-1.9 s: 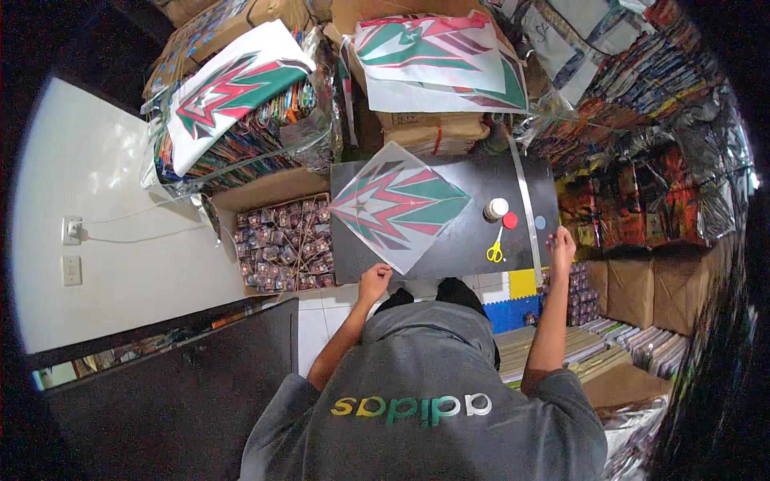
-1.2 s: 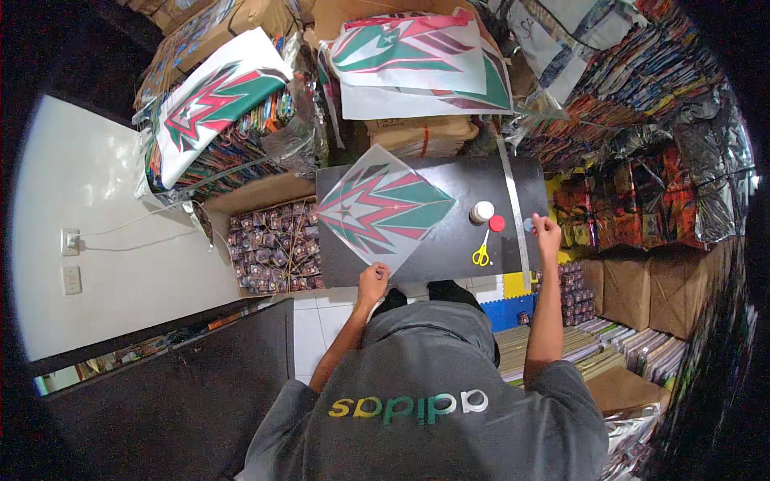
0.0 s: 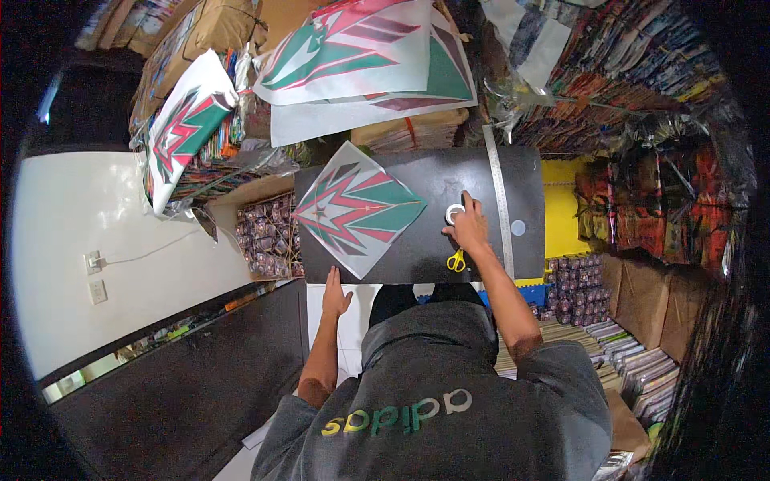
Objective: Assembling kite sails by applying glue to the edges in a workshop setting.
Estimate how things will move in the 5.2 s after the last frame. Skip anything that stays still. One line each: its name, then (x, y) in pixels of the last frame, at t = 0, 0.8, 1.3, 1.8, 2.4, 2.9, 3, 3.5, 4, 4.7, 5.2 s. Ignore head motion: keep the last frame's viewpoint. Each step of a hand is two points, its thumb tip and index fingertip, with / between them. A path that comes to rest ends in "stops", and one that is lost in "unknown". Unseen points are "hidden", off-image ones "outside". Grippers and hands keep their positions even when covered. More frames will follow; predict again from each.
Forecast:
left hand: (351, 294)/(336, 267) (349, 291)/(352, 266) (349, 286)/(357, 267) (348, 279)/(364, 267) stops
right hand: (445, 234)/(454, 220) (453, 228)/(462, 218) (387, 251)/(379, 248) (376, 285)/(371, 269) (376, 286)/(367, 273) unknown

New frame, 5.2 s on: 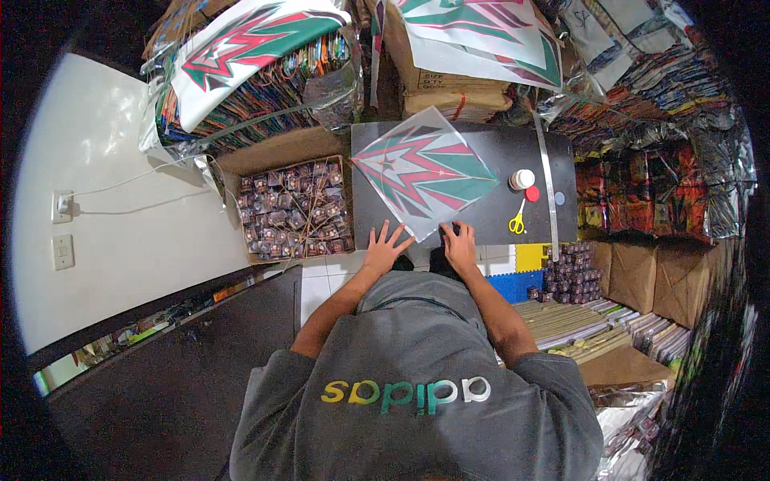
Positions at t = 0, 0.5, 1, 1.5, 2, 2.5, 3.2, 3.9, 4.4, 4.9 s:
right hand: (446, 238)/(442, 225) (448, 236)/(445, 222) (443, 238)/(441, 225) (443, 238)/(441, 228) (439, 240)/(436, 229) (437, 241)/(436, 231) (427, 250)/(425, 239) stops

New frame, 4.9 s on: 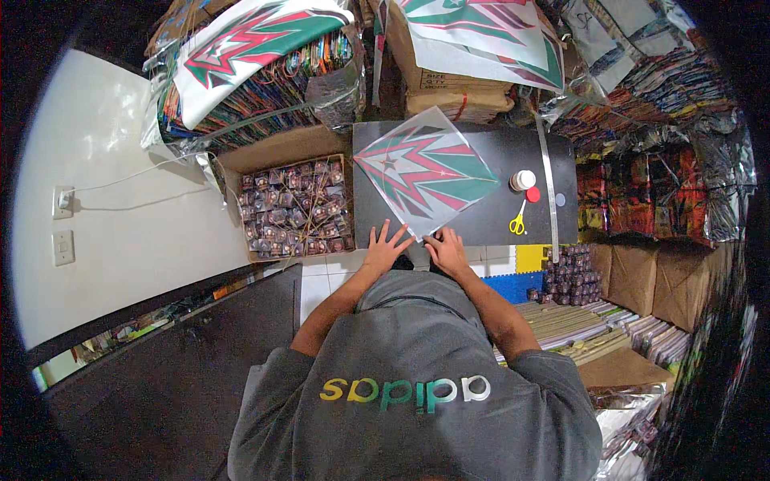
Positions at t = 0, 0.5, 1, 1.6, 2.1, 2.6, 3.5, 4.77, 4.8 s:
left hand: (393, 250)/(415, 237) (393, 250)/(405, 230) (396, 231)/(387, 233) (395, 231)/(384, 234) (398, 230)/(388, 233) (401, 227)/(387, 223) (440, 206)/(449, 180) (438, 217)/(450, 180) (438, 217)/(450, 180)
right hand: (428, 247)/(427, 238) (514, 195)/(523, 184) (510, 193)/(516, 189) (527, 190)/(530, 187) (482, 207)/(487, 184) (481, 208)/(487, 186) (469, 221)/(470, 203) (447, 241)/(440, 226) (447, 241)/(440, 225)

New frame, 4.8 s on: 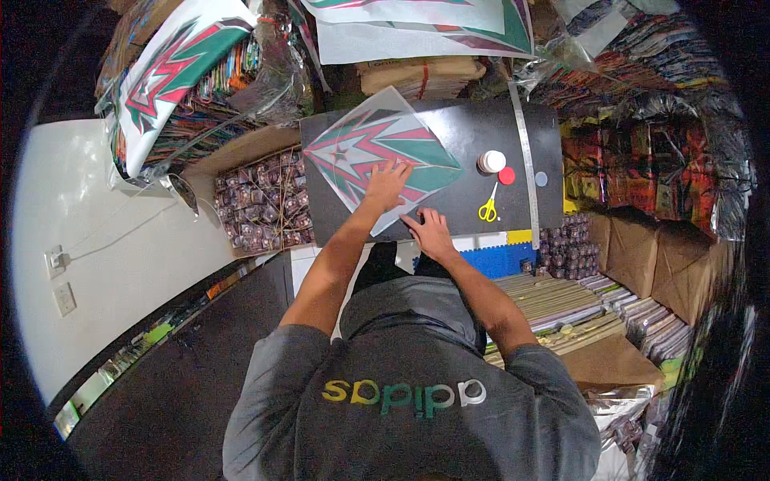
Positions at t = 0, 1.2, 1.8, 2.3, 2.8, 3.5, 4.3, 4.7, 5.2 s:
left hand: (402, 204)/(412, 164) (401, 204)/(412, 164) (402, 203)/(413, 163) (402, 204)/(412, 164) (402, 203)/(413, 164) (402, 205)/(411, 166) (401, 204)/(411, 165) (401, 204)/(410, 166) (378, 215)/(349, 198)
right hand: (412, 231)/(403, 215) (421, 222)/(414, 207) (426, 215)/(422, 202) (431, 210)/(427, 198) (435, 205)/(434, 194) (427, 212)/(425, 201) (424, 213)/(423, 201) (430, 211)/(431, 195) (418, 231)/(413, 215)

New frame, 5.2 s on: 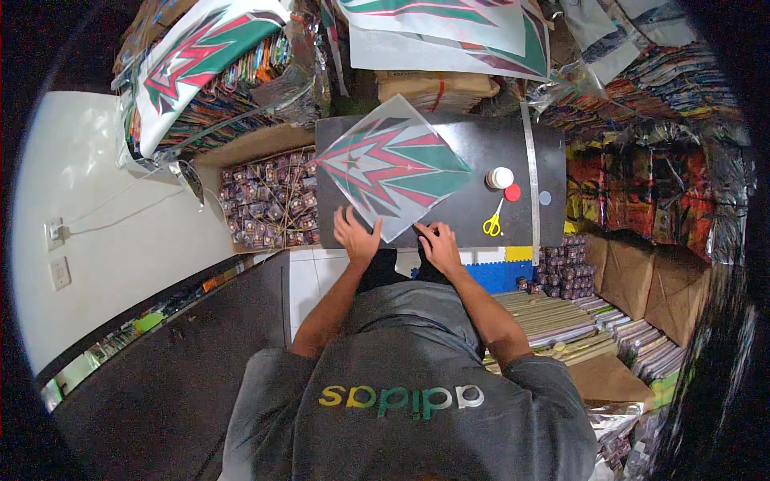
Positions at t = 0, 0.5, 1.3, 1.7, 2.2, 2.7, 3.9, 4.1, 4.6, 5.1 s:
left hand: (384, 222)/(357, 203) (380, 233)/(351, 217) unknown
right hand: (422, 240)/(418, 224) (419, 241)/(413, 223) (420, 236)/(414, 222) (424, 229)/(420, 218) (425, 229)/(422, 217) (434, 223)/(431, 210) (490, 189)/(501, 183) (496, 190)/(503, 184) (457, 217)/(460, 193) (454, 228)/(443, 210)

